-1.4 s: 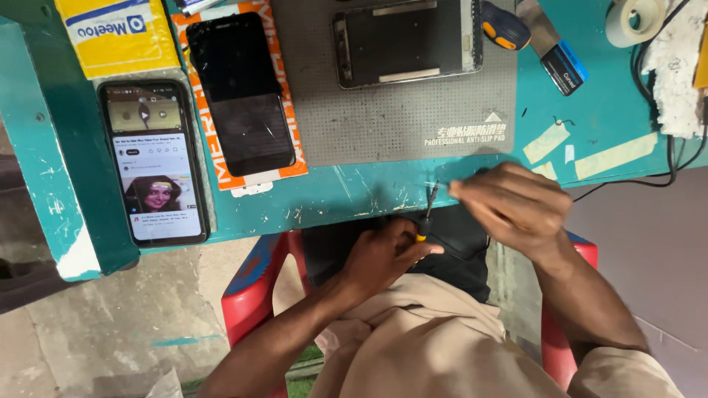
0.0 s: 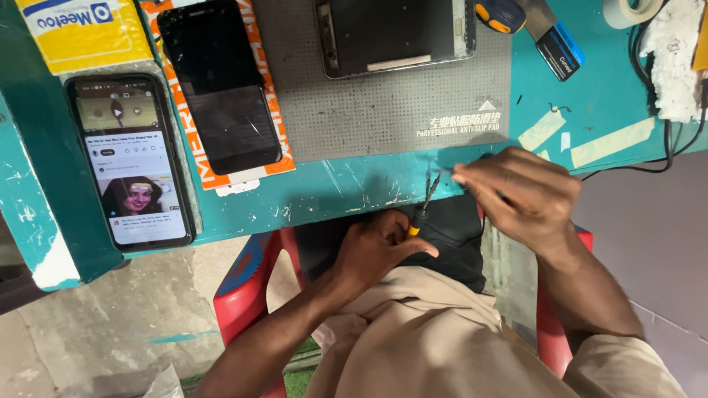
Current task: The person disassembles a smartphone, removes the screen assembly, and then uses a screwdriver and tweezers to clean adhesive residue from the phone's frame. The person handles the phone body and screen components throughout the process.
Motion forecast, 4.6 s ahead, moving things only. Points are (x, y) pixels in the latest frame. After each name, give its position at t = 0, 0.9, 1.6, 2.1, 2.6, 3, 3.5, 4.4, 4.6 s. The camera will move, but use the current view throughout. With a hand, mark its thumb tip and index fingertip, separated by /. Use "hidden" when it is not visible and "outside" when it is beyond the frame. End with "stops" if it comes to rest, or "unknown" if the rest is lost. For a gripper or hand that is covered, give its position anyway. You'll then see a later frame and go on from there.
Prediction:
small thin metal blade: (448, 170) (442, 148) (442, 176) (451, 175) (451, 175) (450, 185) (449, 168) (452, 163) (449, 177)
left hand: (432, 252)/(403, 237) (406, 235)/(416, 221) (400, 237)/(416, 222) (400, 238)/(415, 225) (402, 238)/(415, 228) (403, 238)/(413, 229) (407, 235)/(411, 228) (415, 241)/(405, 233) (416, 243)/(402, 233)
right hand: (467, 168)/(467, 160) (460, 161)/(460, 157) (462, 165)/(461, 161) (463, 177)/(466, 176) (466, 176)/(465, 175) (470, 177)/(472, 169) (471, 166)/(471, 158) (466, 171)/(471, 165) (467, 174)/(473, 166)

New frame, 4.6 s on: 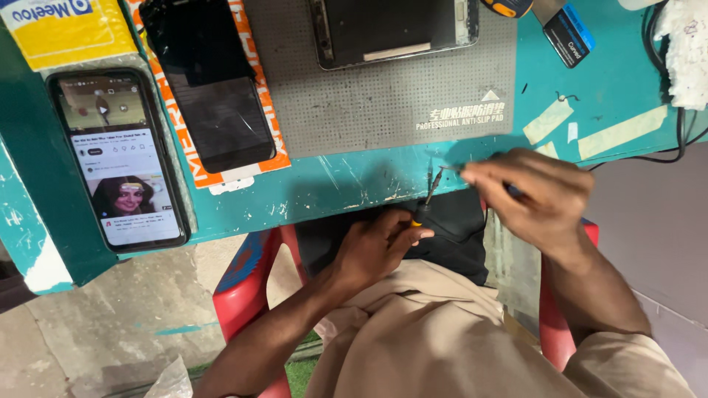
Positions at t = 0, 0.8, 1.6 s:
black and yellow screwdriver: (421, 211) (419, 215) (468, 218)
small thin metal blade: (456, 168) (469, 165) (625, 60)
left hand: (421, 234)/(407, 223) (423, 237)/(409, 224) (471, 267)/(475, 256)
right hand: (475, 164)/(481, 155) (495, 164)/(495, 162) (475, 203)/(471, 202)

